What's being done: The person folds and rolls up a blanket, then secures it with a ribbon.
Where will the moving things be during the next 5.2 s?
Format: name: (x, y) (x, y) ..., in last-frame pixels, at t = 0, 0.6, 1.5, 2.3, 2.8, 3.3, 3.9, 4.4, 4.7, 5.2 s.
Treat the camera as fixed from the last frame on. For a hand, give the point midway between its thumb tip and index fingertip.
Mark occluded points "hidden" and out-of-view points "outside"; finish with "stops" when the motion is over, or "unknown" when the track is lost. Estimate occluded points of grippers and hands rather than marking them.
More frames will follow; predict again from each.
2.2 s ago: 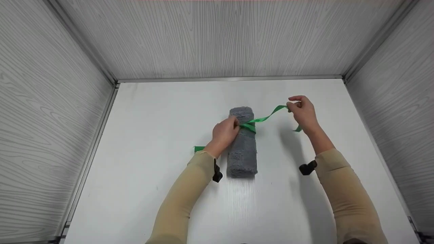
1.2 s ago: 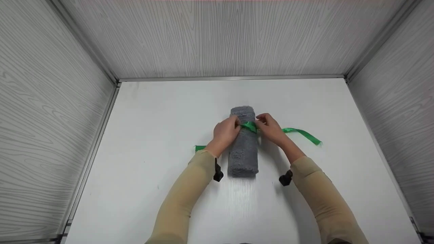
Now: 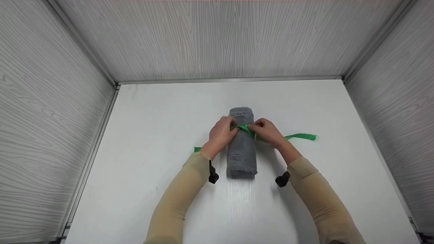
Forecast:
left hand: (234, 123) (227, 127) (219, 128) (224, 131) (224, 130) (221, 131) (219, 139) (225, 131) (229, 127) (233, 120)

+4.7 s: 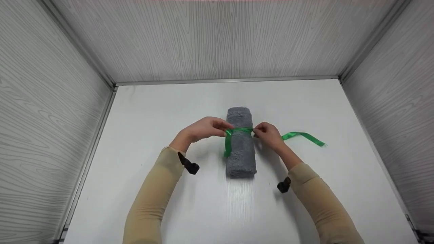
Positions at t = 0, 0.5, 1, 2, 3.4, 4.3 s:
left hand: (227, 128) (231, 120) (232, 117) (232, 116) (232, 118) (232, 120)
right hand: (251, 127) (251, 128) (251, 128) (259, 129) (291, 116) (243, 79)

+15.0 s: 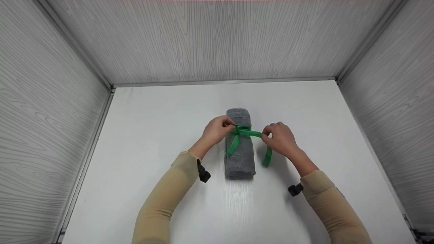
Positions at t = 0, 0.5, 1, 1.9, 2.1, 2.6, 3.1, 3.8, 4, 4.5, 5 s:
right hand: (259, 132) (250, 130) (244, 131) (242, 124) (244, 125) (241, 123) (239, 123) (236, 120) (235, 120) (236, 119) (245, 116)

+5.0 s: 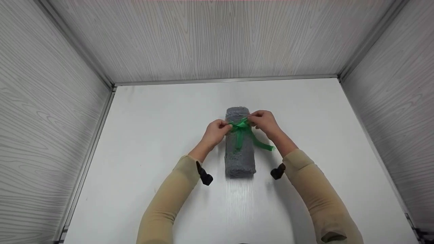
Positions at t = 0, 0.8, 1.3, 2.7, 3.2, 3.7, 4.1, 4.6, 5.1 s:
right hand: (245, 114) (244, 112) (248, 114) (253, 112) (239, 111) (244, 118) (250, 116) (257, 116) (261, 118)

